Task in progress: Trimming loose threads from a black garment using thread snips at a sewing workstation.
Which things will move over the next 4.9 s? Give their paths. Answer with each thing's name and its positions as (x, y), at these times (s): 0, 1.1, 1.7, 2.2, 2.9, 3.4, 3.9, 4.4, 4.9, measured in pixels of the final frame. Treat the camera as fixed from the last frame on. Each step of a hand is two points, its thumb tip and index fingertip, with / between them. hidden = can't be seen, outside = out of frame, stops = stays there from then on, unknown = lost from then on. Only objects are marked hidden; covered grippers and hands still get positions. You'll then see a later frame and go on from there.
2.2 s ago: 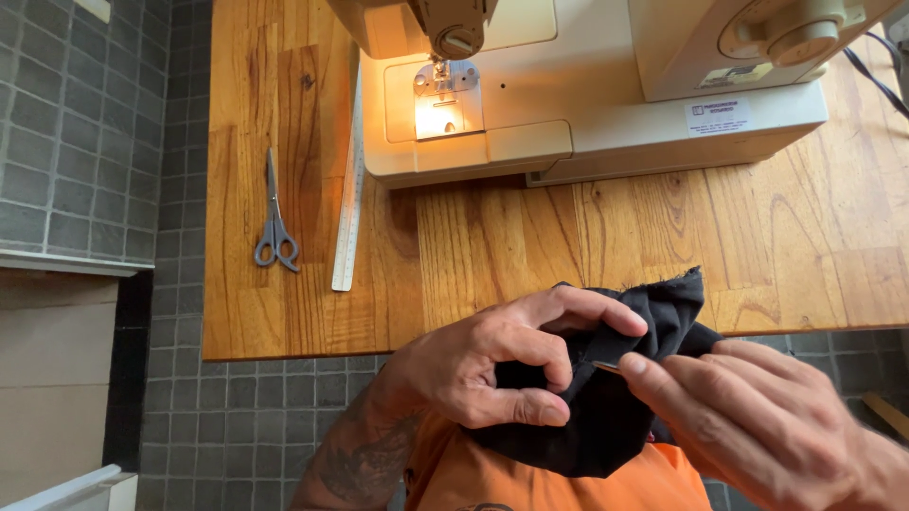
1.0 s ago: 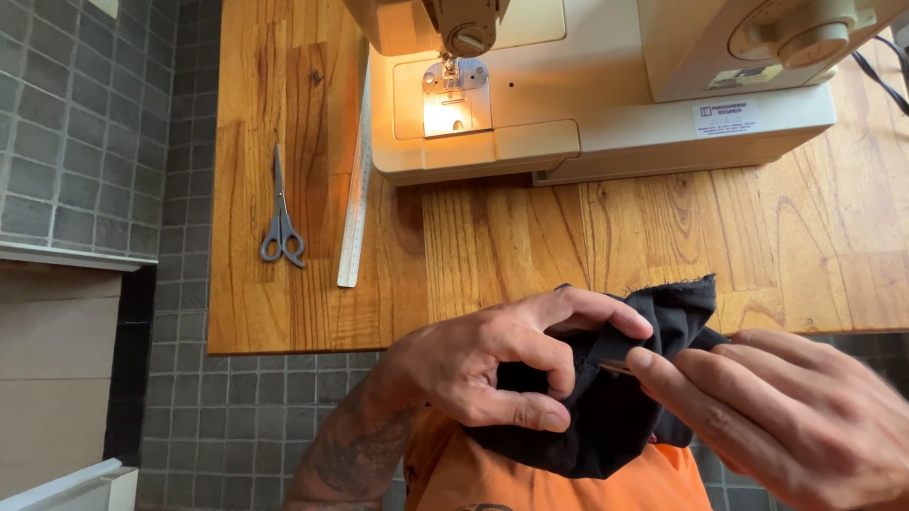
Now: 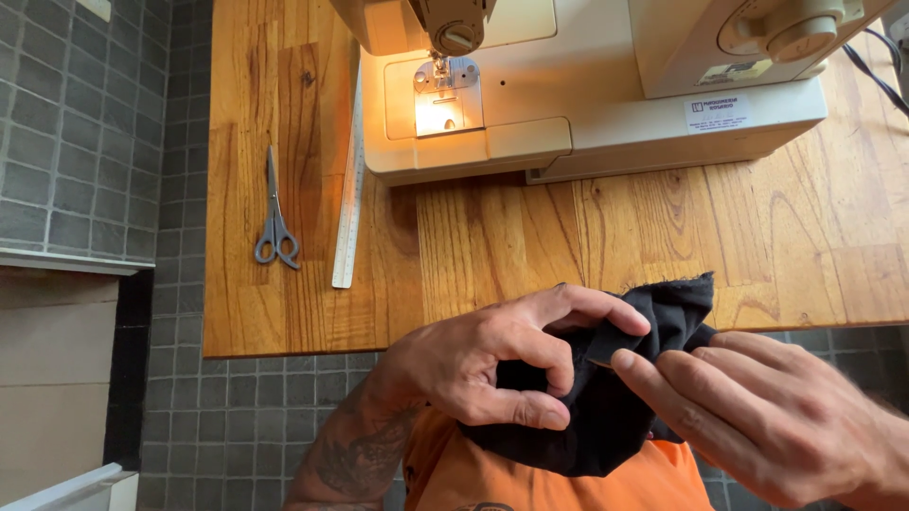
black garment: (606, 393) (608, 397) (604, 394) (604, 395) (604, 396) (600, 400) (610, 393) (614, 356) (616, 336)
blue-handled thread snips: (604, 365) (609, 370) (605, 372) (605, 372) (606, 373) (601, 382) (701, 302) (782, 413) (682, 478)
left hand: (563, 417)/(544, 409) (559, 433)/(546, 422) (556, 430)/(543, 419) (555, 428)/(542, 417) (554, 430)/(542, 419) (562, 437)/(544, 429) (549, 427)/(545, 426) (601, 374)/(572, 339) (534, 315)/(540, 316)
right hand: (672, 412)/(628, 356) (682, 418)/(636, 361) (678, 415)/(627, 359) (674, 420)/(625, 361) (677, 417)/(628, 362) (664, 421)/(611, 366) (668, 325)/(684, 228) (718, 378)/(732, 378) (699, 451)/(689, 416)

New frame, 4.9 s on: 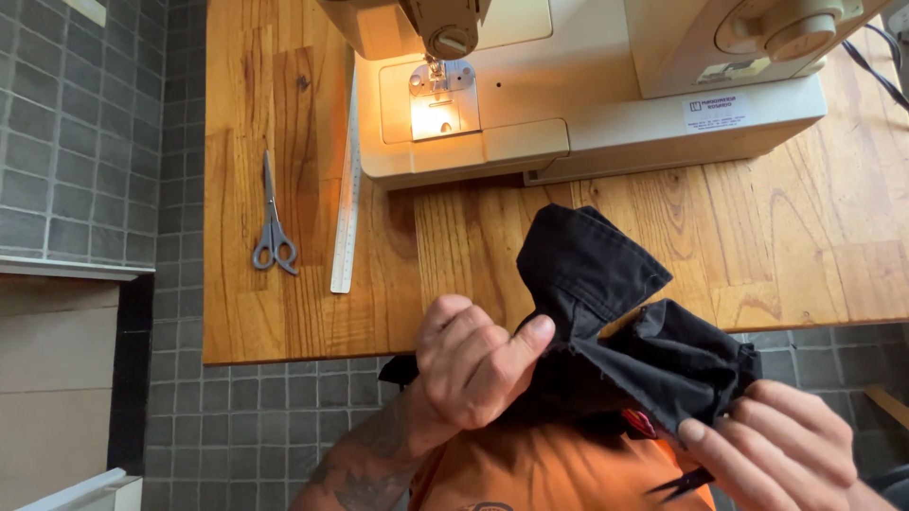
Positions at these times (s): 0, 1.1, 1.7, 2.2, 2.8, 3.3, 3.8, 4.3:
black garment: (618, 341) (596, 369) (594, 375) (595, 379) (599, 383) (599, 385) (602, 394) (601, 387)
blue-handled thread snips: (687, 484) (697, 328) (614, 362) (614, 364) (616, 367) (613, 371) (615, 388) (619, 361)
left hand: (535, 322)/(541, 323) (563, 371)/(557, 370) (561, 380)/(538, 374) (567, 384)/(536, 374) (570, 390)/(538, 376) (579, 394)/(542, 381) (581, 409)/(552, 397) (576, 397)/(549, 387)
right hand: (704, 456)/(694, 421) (679, 348)/(689, 268) (631, 381)/(630, 343) (630, 382)/(628, 348) (636, 387)/(633, 352) (656, 410)/(636, 360) (675, 423)/(633, 371) (643, 386)/(611, 307)

